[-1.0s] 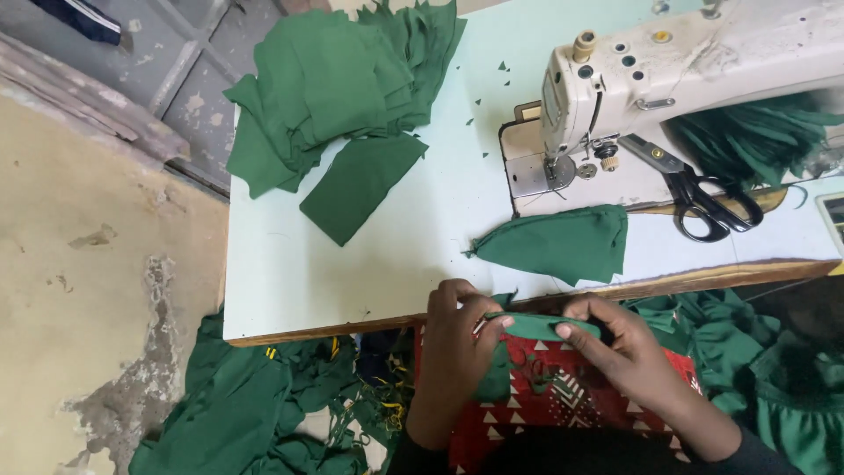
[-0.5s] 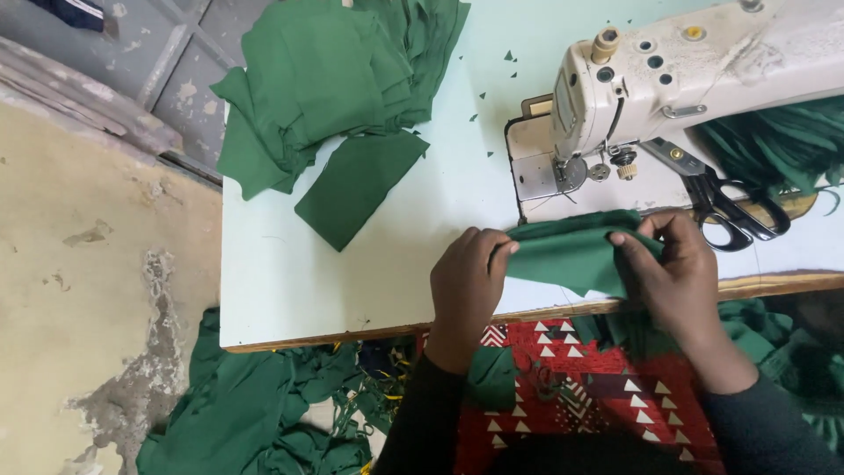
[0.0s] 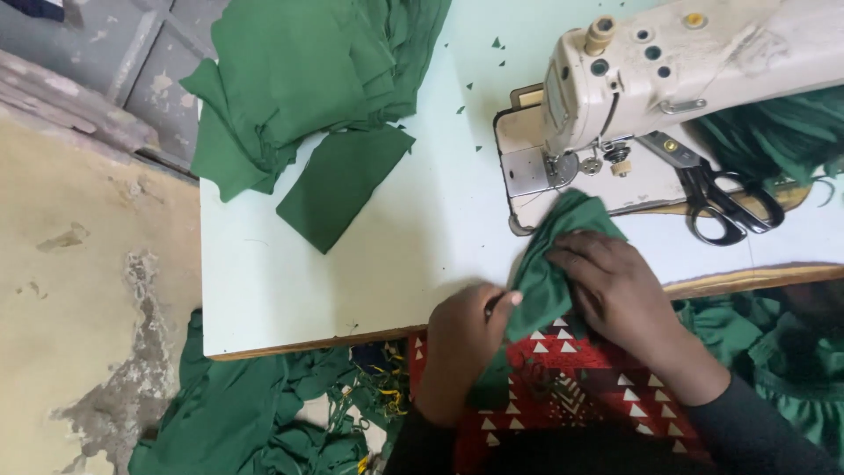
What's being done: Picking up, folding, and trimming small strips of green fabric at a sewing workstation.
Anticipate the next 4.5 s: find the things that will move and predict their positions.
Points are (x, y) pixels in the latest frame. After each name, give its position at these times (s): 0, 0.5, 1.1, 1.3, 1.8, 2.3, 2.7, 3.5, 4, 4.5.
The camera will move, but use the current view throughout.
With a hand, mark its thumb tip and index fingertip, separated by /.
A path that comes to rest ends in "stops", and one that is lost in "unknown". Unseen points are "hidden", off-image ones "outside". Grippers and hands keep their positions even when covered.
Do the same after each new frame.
folded green fabric: (554, 261) (549, 291) (537, 293) (538, 293) (544, 298) (551, 296) (560, 300) (564, 301) (568, 301) (578, 306)
black-handled scissors: (696, 177) (696, 177) (706, 280) (697, 373) (699, 403) (693, 399) (697, 403) (718, 407) (707, 403) (643, 376)
left hand: (522, 300)/(506, 298) (550, 323)/(541, 317) (519, 306)/(531, 339) (525, 316)/(533, 344) (531, 313)/(548, 342) (537, 310)/(542, 307) (547, 316)/(553, 305) (550, 319)/(552, 305) (556, 319)/(549, 306) (584, 340)/(575, 319)
right hand: (570, 274)/(546, 256) (653, 259)/(634, 232) (716, 361)/(718, 344) (713, 446)/(741, 458) outside/(729, 455) outside/(736, 429) outside/(741, 441) outside/(761, 443) outside/(748, 443) (661, 455)/(660, 388)

